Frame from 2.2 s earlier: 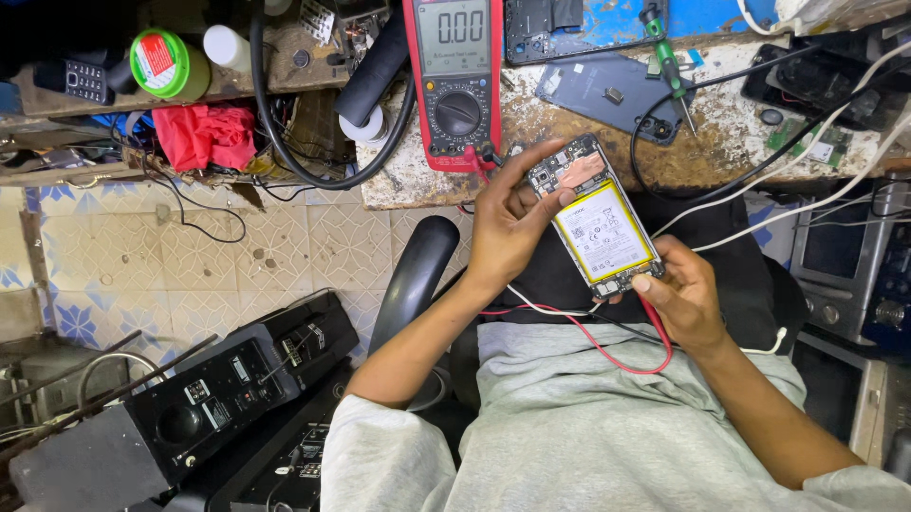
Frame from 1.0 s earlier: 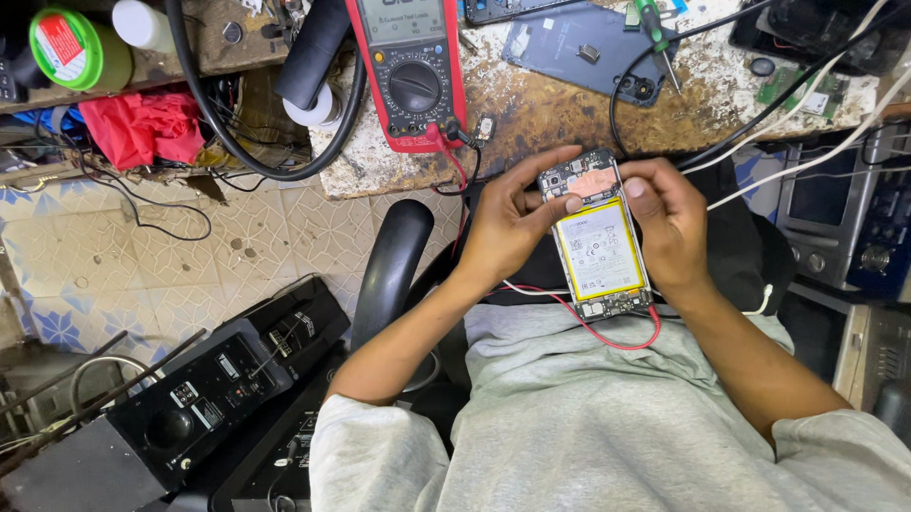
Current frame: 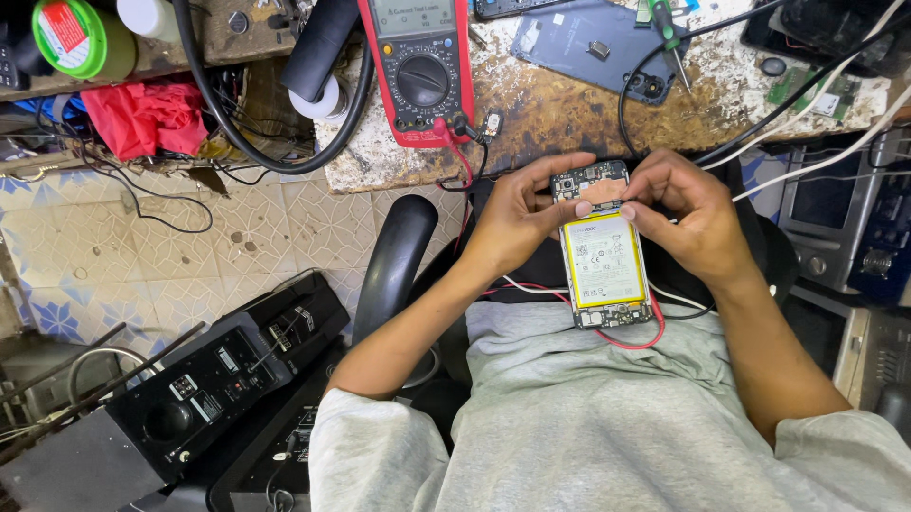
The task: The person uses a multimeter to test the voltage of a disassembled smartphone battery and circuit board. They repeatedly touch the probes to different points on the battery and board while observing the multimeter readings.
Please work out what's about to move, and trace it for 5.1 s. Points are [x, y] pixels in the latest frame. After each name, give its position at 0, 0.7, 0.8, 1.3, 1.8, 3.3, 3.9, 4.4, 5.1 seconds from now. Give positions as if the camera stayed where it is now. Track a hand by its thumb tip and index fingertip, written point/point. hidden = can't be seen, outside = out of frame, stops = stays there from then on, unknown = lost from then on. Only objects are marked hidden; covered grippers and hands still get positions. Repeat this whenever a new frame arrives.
opened smartphone with yellow-edged battery: [601, 245] [602, 247] [605, 245] [605, 240] [603, 231] [585, 168] [575, 134] stops
red multimeter probe: [656, 310] [656, 310] [656, 310] [656, 310] [656, 310] [656, 310] [656, 310] [648, 306] [602, 307]
black multimeter probe: [628, 315] [628, 315] [628, 315] [628, 315] [628, 315] [628, 315] [628, 315] [617, 240] [742, 263]
left hand: [589, 207]/[591, 160] [596, 209]/[594, 156] [590, 201]/[594, 153] [587, 206]/[594, 150] [581, 200]/[582, 144] [566, 192]/[558, 138] [596, 288]/[597, 287] [607, 266]/[617, 265] [585, 241]/[593, 188]
right hand: [623, 207]/[631, 200] [598, 218]/[614, 159] [602, 209]/[613, 153] [608, 200]/[623, 150] [606, 198]/[631, 134] [613, 207]/[605, 194] [669, 207]/[660, 197] [648, 263]/[645, 252] [752, 272]/[720, 254]

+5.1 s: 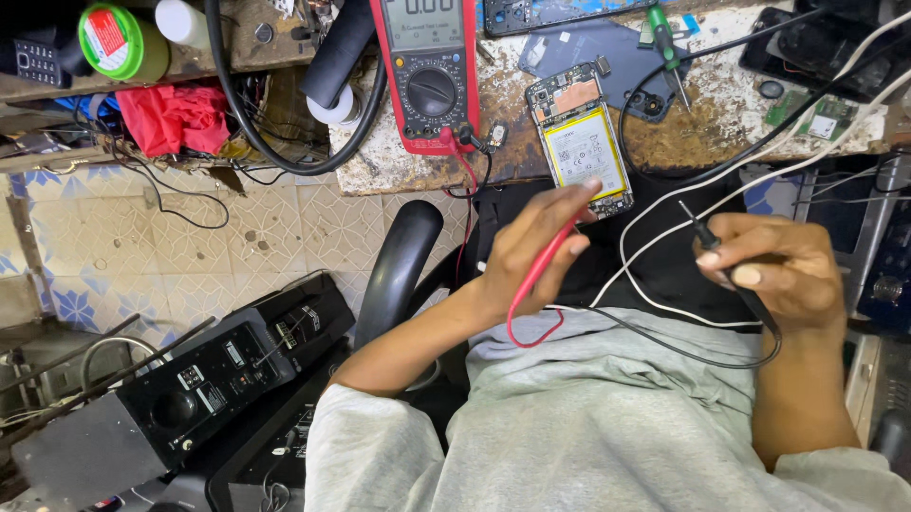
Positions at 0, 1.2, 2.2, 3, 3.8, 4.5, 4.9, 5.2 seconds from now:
red multimeter probe: [547, 257] [526, 10] [562, 64] [882, 92] [638, 200] [796, 203] [743, 212] [512, 220]
black multimeter probe: [727, 266] [668, 146] [678, 157] [598, 349] stops
white charging cable: [655, 243] [655, 243] [655, 243] [649, 300] [721, 286] [783, 190] [723, 290] [651, 320]
left hand: [578, 241]/[588, 190] [538, 161]/[560, 132] [554, 165]/[567, 138] [619, 254]/[634, 239] [534, 237]/[539, 200] [583, 228]/[590, 197] [562, 231]/[568, 195] [447, 262]/[450, 195]
right hand: [744, 279]/[713, 261] [605, 114]/[619, 109] [607, 121]/[620, 120] [713, 327]/[727, 297] [846, 366]/[853, 312] outside/[869, 212] [803, 337]/[747, 335] [660, 343]/[637, 315]

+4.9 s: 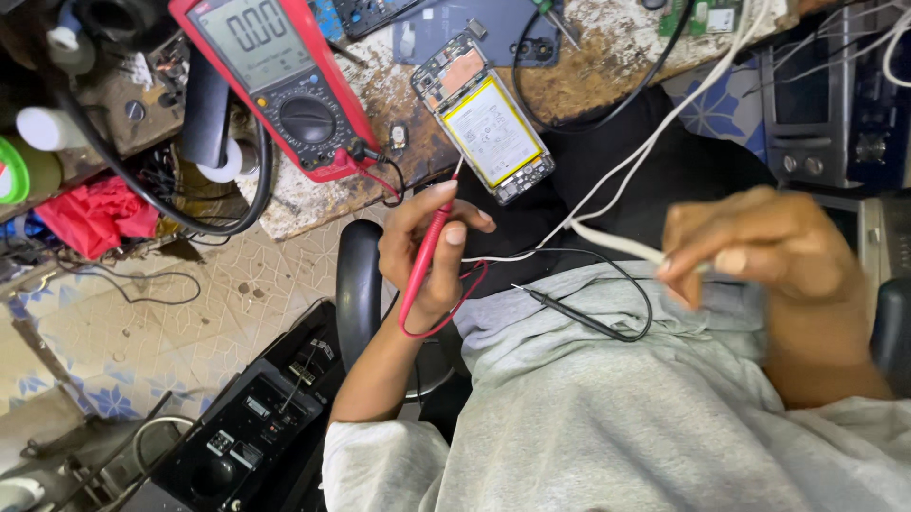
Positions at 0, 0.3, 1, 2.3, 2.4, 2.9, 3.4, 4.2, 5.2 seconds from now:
red multimeter probe: [427, 253] [340, 270] [382, 252] [511, 253] [489, 235] [495, 192] [497, 189] [486, 202] [402, 93]
black multimeter probe: [572, 313] [572, 313] [572, 313] [572, 313] [572, 313] [572, 313] [572, 313] [572, 313] [674, 121]
white charging cable: [591, 213] [591, 213] [567, 204] [584, 304] [599, 278] [591, 270] [591, 268] [550, 257] [550, 257]
white charging cable: [619, 243] [590, 281] [571, 231] stops
left hand: [455, 227]/[450, 188] [341, 300]/[323, 233] [392, 273]/[396, 190] [527, 223]/[537, 189] [507, 201]/[510, 168] [501, 179]/[503, 138] [500, 174]/[506, 138] [509, 196]/[492, 147] [423, 74]/[417, 40]
right hand: [722, 261]/[669, 274] [606, 297]/[579, 275] [498, 273]/[508, 267] [542, 254]/[526, 255] [547, 226]/[537, 235] [541, 204]/[534, 212] [539, 199]/[536, 211] [568, 307]/[585, 299] [710, 155]/[676, 112]

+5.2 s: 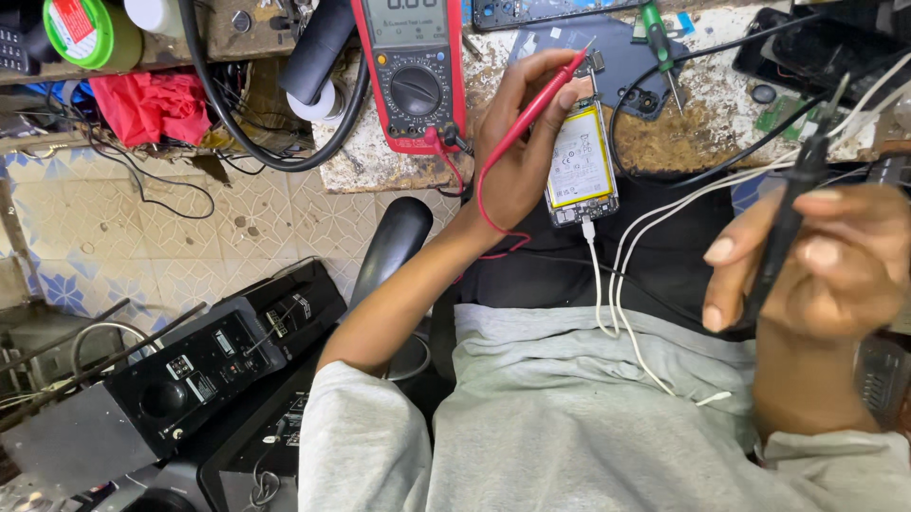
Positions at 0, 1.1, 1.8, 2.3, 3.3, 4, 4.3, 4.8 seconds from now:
opened smartphone with yellow-edged battery: [578, 146] [563, 110] stops
black multimeter probe: [791, 213] [679, 75] [678, 78] [681, 76] [672, 85] [668, 91] [668, 92] [663, 97]
left hand: [573, 92]/[573, 59] [564, 89]/[566, 73] [564, 89]/[566, 77] stops
right hand: [810, 253]/[808, 207] [642, 58]/[639, 73] [635, 58]/[634, 76] [635, 55]/[634, 74] [629, 63]/[630, 82] [627, 68]/[630, 83] [624, 70]/[627, 85] [620, 72]/[621, 89]

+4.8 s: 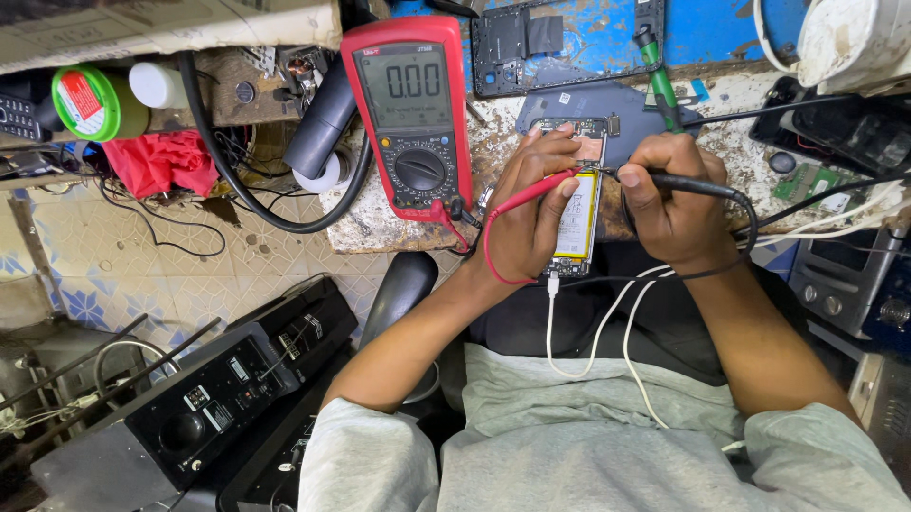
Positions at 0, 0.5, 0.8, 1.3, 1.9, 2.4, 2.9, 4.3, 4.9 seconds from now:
black multimeter probe: [678, 182] [690, 175] [701, 165] [700, 164] [700, 163] [701, 165] [690, 169] stops
right hand: [633, 157]/[634, 169] [649, 150]/[646, 160] [666, 137]/[660, 147] [663, 137]/[659, 151] [661, 135]/[658, 149] [661, 136]/[657, 148] [639, 150]/[640, 163] stops

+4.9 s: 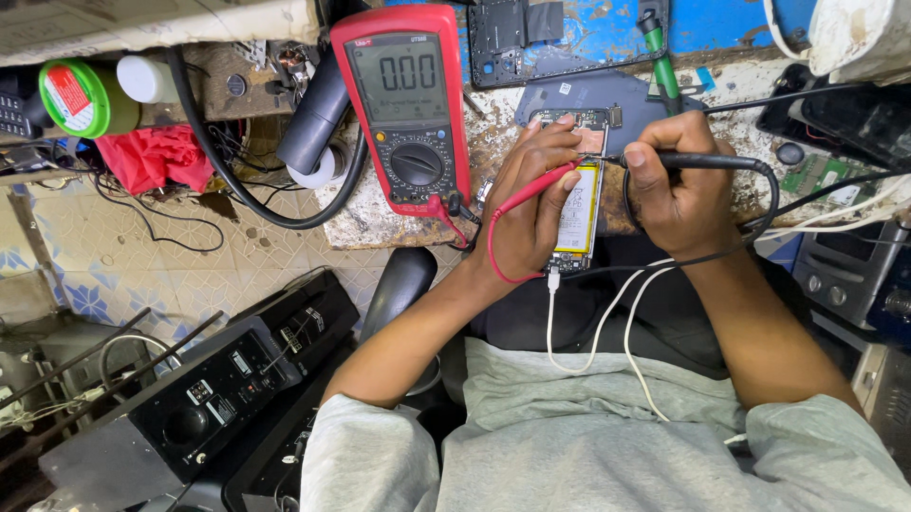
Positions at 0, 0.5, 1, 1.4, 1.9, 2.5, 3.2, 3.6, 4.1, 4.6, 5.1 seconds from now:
opened smartphone with yellow-edged battery: [575, 192] [575, 192] [575, 192] [574, 192] [573, 192] [573, 193] [573, 193] [572, 195] [565, 234] [561, 226] [567, 208]
red multimeter probe: [537, 186] [536, 186] [535, 186] [535, 187] [535, 185] [535, 186] [535, 186] [528, 192] [510, 247] [495, 231] [509, 212]
black multimeter probe: [688, 161] [688, 161] [689, 161] [692, 160] [695, 158] [692, 159] [691, 157] [705, 166] [685, 213] [651, 234] [627, 219]
left hand: [578, 174]/[577, 156] [577, 173]/[576, 158] [576, 174]/[576, 158] [577, 175]/[576, 157] [567, 177]/[578, 160] [567, 176]/[577, 159] [565, 175]/[577, 161] [563, 184]/[579, 159] [547, 231]/[567, 192] [522, 218]/[534, 170] [534, 195]/[544, 150]
right hand: [643, 138]/[645, 151] [640, 137]/[643, 151] [641, 135]/[642, 150] [641, 137]/[644, 150] [644, 146]/[650, 149] [641, 146]/[648, 150] [639, 144]/[646, 147] [652, 150]/[662, 150] [646, 197]/[647, 170] [624, 208]/[613, 188] [612, 194]/[592, 173]

